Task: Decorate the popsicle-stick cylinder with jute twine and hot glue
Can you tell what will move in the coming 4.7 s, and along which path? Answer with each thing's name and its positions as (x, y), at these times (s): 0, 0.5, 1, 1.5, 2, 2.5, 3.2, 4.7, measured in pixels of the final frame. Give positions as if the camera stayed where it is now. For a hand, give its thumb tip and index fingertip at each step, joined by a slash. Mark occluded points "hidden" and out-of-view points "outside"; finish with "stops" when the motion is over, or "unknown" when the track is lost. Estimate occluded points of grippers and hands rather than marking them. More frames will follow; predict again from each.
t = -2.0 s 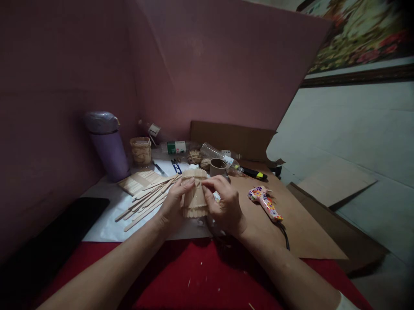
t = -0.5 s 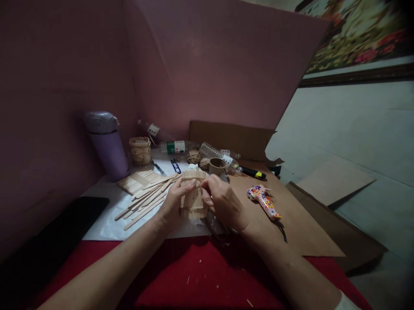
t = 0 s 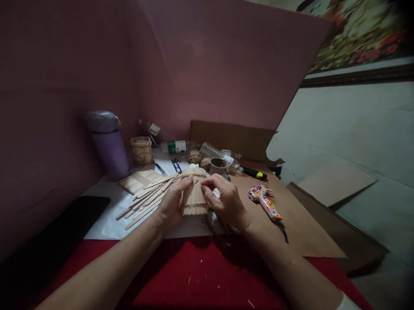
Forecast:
popsicle-stick cylinder with twine bands: (195, 192) (194, 192) (191, 184) (181, 171) (203, 175) (204, 178) (200, 178) (198, 184)
left hand: (197, 178)/(201, 179) (198, 179)/(197, 176) (189, 172)/(192, 171) (177, 169)/(175, 161) (186, 168)/(179, 162) (202, 185)/(207, 172) (204, 184)/(203, 177) (205, 189)/(201, 188)
right hand: (205, 186)/(202, 188) (204, 188)/(201, 193) (209, 178)/(210, 187) (205, 177)/(202, 180) (209, 179)/(215, 164) (212, 181)/(215, 159) (207, 186)/(201, 184) (206, 186)/(203, 188)

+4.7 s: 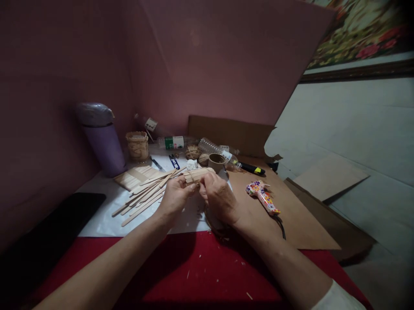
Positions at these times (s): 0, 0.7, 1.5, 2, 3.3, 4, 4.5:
left hand: (203, 185)/(199, 183) (202, 184)/(194, 183) (205, 186)/(204, 183) (204, 186)/(202, 181) (202, 182)/(200, 176) (203, 183)/(198, 178) (205, 185)/(204, 175)
right hand: (205, 181)/(201, 184) (206, 181)/(201, 183) (204, 185)/(202, 189) (208, 179)/(206, 183) (216, 170)/(216, 173) (205, 181)/(203, 185) (205, 182)/(203, 187)

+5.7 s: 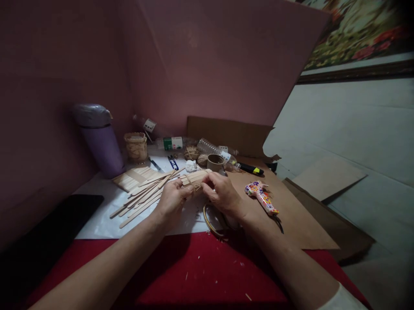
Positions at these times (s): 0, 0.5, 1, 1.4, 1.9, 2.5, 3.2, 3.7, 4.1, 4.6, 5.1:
right hand: (204, 184)/(203, 188) (203, 185)/(202, 189) (204, 185)/(202, 188) (213, 175)/(212, 178) (205, 183)/(203, 187) (204, 186)/(203, 190) (209, 177)/(209, 180) (205, 183)/(201, 187) (204, 184)/(203, 188) (206, 182)/(207, 186) (202, 182)/(204, 187)

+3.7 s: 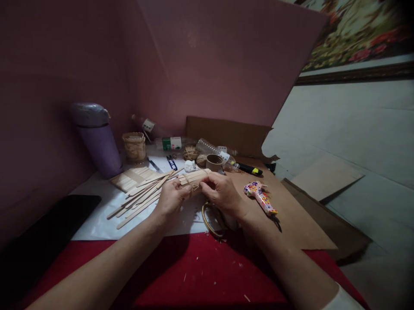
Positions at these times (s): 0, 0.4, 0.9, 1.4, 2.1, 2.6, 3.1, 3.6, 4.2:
left hand: (199, 187)/(197, 180) (201, 187)/(193, 190) (202, 188)/(199, 182) stops

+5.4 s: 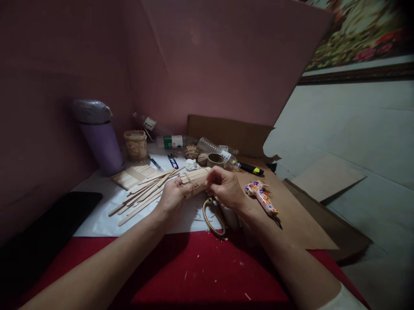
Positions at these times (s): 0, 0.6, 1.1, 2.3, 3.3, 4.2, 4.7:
right hand: (207, 184)/(208, 184) (204, 183)/(203, 188) (203, 184)/(203, 188) (203, 183)/(202, 188) (205, 173)/(213, 178) (202, 182)/(203, 186) (206, 180)/(206, 185)

